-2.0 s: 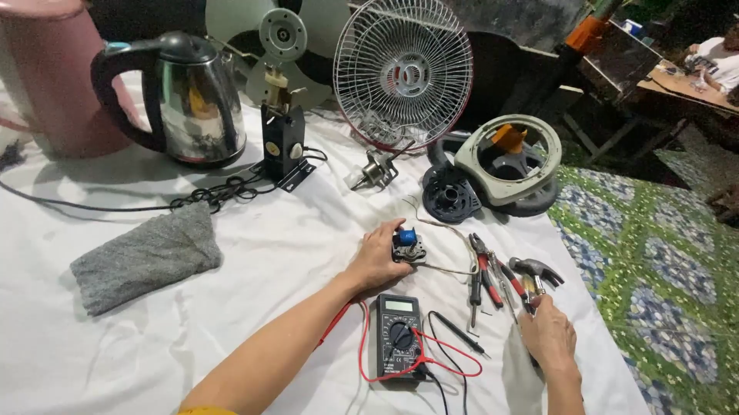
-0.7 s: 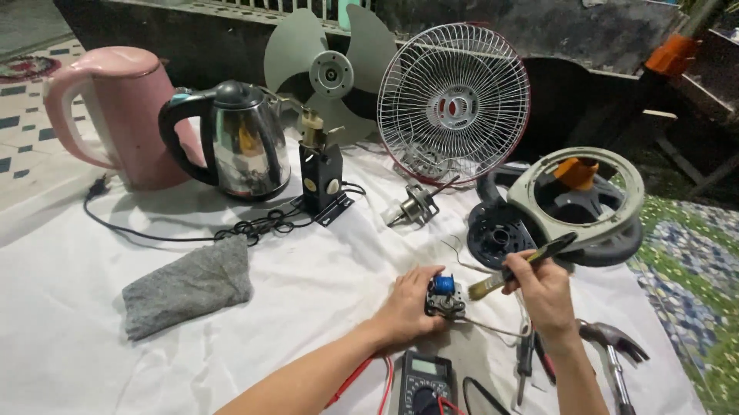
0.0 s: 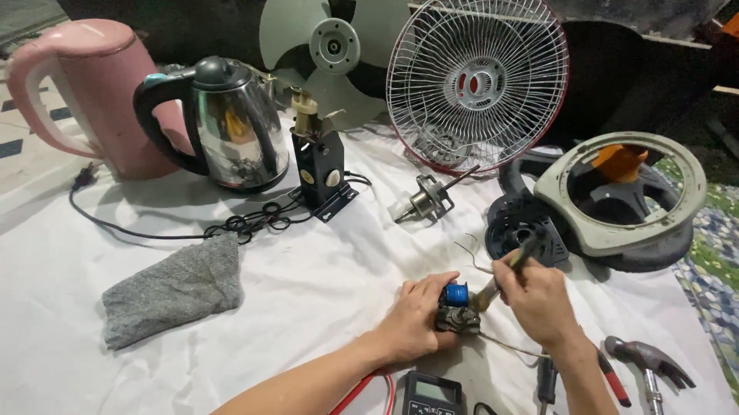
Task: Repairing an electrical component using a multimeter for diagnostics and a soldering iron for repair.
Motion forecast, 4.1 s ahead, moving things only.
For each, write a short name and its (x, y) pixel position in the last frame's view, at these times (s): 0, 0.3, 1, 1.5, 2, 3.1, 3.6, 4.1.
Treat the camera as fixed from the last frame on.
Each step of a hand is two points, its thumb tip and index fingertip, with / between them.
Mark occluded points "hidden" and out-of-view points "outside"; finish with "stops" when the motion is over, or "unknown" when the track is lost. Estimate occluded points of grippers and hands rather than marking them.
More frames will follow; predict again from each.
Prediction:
small paintbrush with dark handle: (508, 267) (501, 270) (461, 261) (454, 257) (483, 261) (505, 259) (463, 283) (494, 284)
small motor with blue coil: (457, 309) (457, 308) (451, 306) (446, 306) (452, 305) (457, 307) (441, 307) (458, 306)
left hand: (455, 340)/(457, 276) (455, 341)/(456, 275) (455, 338)/(447, 260) (456, 338)/(442, 249) (456, 337)/(447, 252) (455, 339)/(454, 272) stops
right hand: (495, 265)/(495, 286) (491, 265)/(489, 277) (448, 261)/(452, 266) (439, 260)/(444, 263) (469, 262)/(469, 268) (493, 258)/(493, 274) (450, 285)/(459, 300) (480, 282)/(480, 298)

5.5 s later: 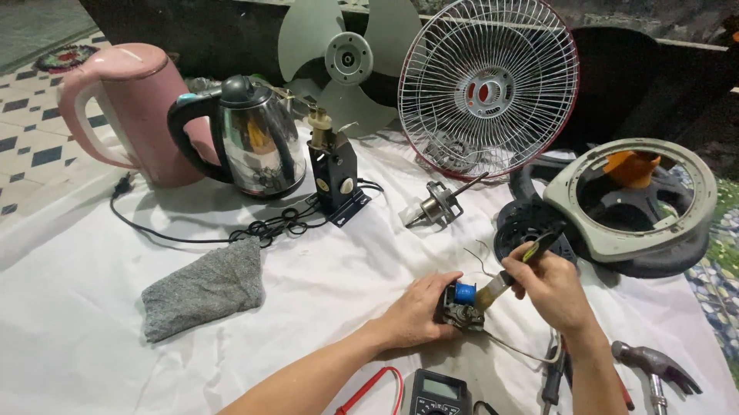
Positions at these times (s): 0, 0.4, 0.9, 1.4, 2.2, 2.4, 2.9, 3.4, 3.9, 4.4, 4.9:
small paintbrush with dark handle: (516, 265) (514, 262) (503, 263) (490, 266) (475, 279) (470, 284) (504, 273) (516, 263) (509, 263) (509, 266) (517, 264)
small motor with blue coil: (463, 307) (462, 303) (463, 297) (463, 300) (451, 297) (450, 298) (462, 293) stops
left hand: (461, 334)/(461, 275) (460, 332)/(460, 272) (463, 324)/(457, 264) (460, 328)/(459, 267) (463, 330)/(458, 262) (456, 329)/(458, 264) (464, 325)/(458, 266) (459, 323)/(457, 262) (463, 315)/(454, 259) (458, 319)/(455, 265) (455, 321)/(454, 263)
right hand: (507, 262)/(505, 273) (503, 260)/(503, 266) (495, 263)/(496, 269) (483, 266)/(479, 272) (461, 282)/(470, 288) (460, 287)/(474, 299) (489, 274)/(497, 282) (508, 262)/(511, 265) (501, 260)/(504, 267) (503, 263)/(503, 269) (507, 261)/(512, 269)

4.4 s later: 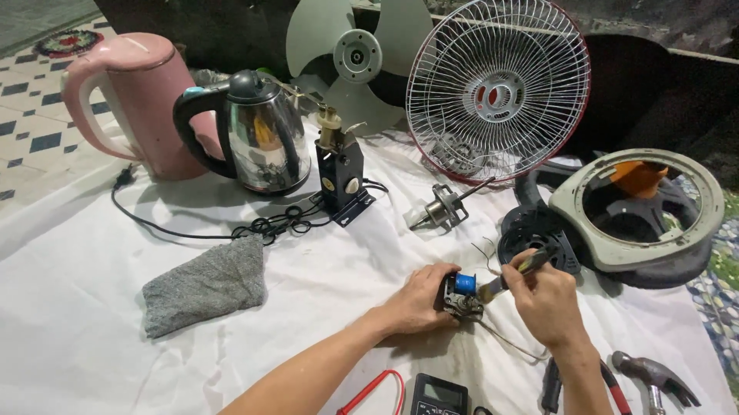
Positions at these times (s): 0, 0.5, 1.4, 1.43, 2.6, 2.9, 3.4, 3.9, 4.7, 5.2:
small paintbrush with dark handle: (514, 272) (522, 270) (484, 289) (494, 288) (509, 264) (481, 241) (466, 238) (484, 230) (512, 250) (505, 255)
left hand: (461, 324)/(460, 269) (459, 325)/(459, 267) (465, 328)/(458, 261) (465, 327)/(459, 262) (463, 325)/(459, 262) (464, 327)/(453, 253) (466, 325)/(457, 247) (460, 328)/(452, 255) (449, 327)/(452, 277) (450, 326)/(449, 282)
right hand: (508, 268)/(508, 275) (513, 267)/(517, 275) (470, 290)/(477, 303) (476, 289)/(484, 302) (501, 261)/(505, 266) (473, 231)/(480, 250) (455, 234)/(460, 244) (476, 227)/(471, 233) (504, 236)/(506, 251) (493, 252)/(499, 262)

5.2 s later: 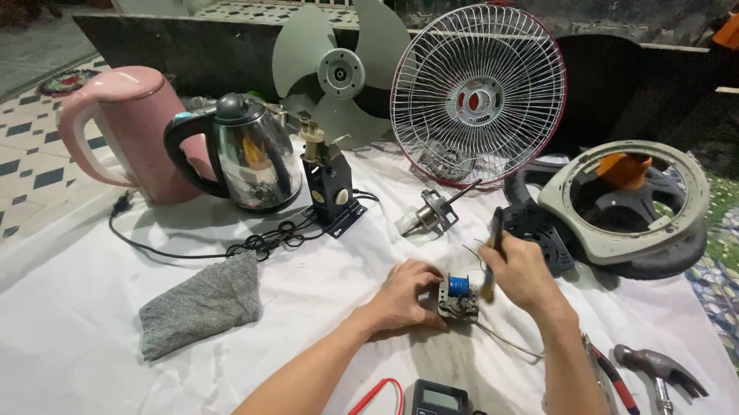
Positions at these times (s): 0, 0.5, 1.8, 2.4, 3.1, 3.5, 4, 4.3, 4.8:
small paintbrush with dark handle: (492, 254) (488, 261) (486, 250) (455, 256) (464, 264) (491, 264) (493, 252) (463, 266) (450, 282)
right hand: (480, 251)/(488, 261) (474, 254)/(481, 267) (482, 240)/(487, 245) (438, 251)/(449, 255) (455, 266)/(452, 262) (480, 267)/(482, 271) (487, 250)/(486, 254) (452, 273)/(450, 277) (440, 285)/(449, 295)

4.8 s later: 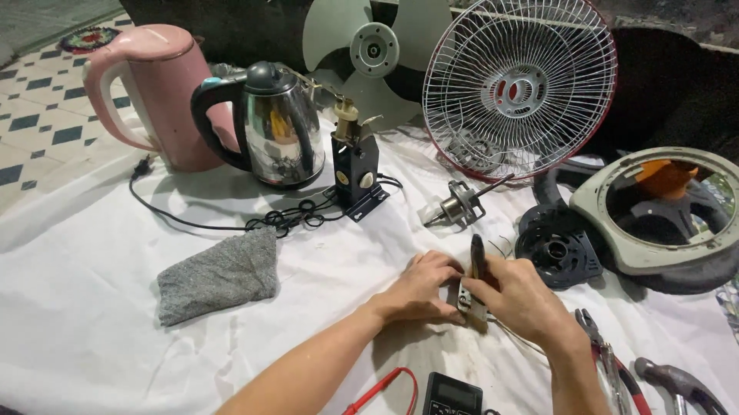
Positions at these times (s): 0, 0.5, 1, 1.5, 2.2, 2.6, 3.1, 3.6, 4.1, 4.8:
small paintbrush with dark handle: (478, 278) (490, 273) (517, 275) (522, 263) (503, 244) (479, 255) (485, 260) (516, 260) (528, 245) (499, 260)
right hand: (467, 280)/(475, 291) (480, 284)/(488, 294) (508, 281)/(516, 298) (514, 262)/(512, 271) (492, 242)/(493, 246) (462, 250)/(476, 253) (472, 262)/(472, 258) (509, 260)/(506, 266) (520, 244)/(518, 246) (490, 260)/(489, 256)

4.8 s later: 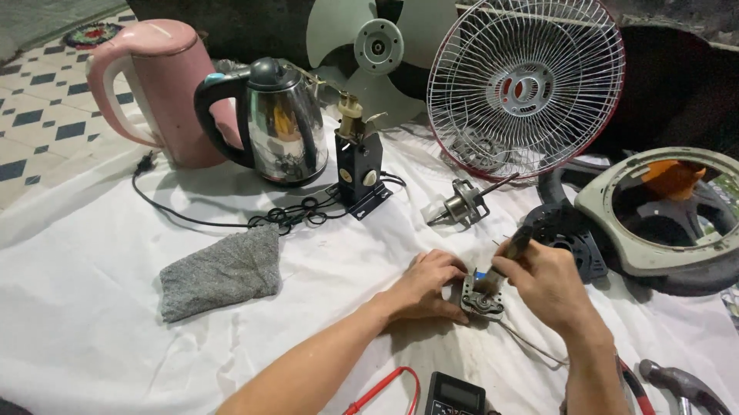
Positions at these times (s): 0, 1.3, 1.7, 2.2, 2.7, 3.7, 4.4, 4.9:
small paintbrush with dark handle: (505, 259) (523, 270) (522, 278) (486, 279) (494, 257) (488, 263) (519, 267) (532, 247)
right hand: (495, 260)/(495, 256) (513, 267)/(514, 277) (513, 279)/(516, 293) (474, 280)/(480, 296) (478, 256)/(484, 263) (472, 265)/(478, 267) (512, 266)/(511, 272) (521, 244)/(520, 247)

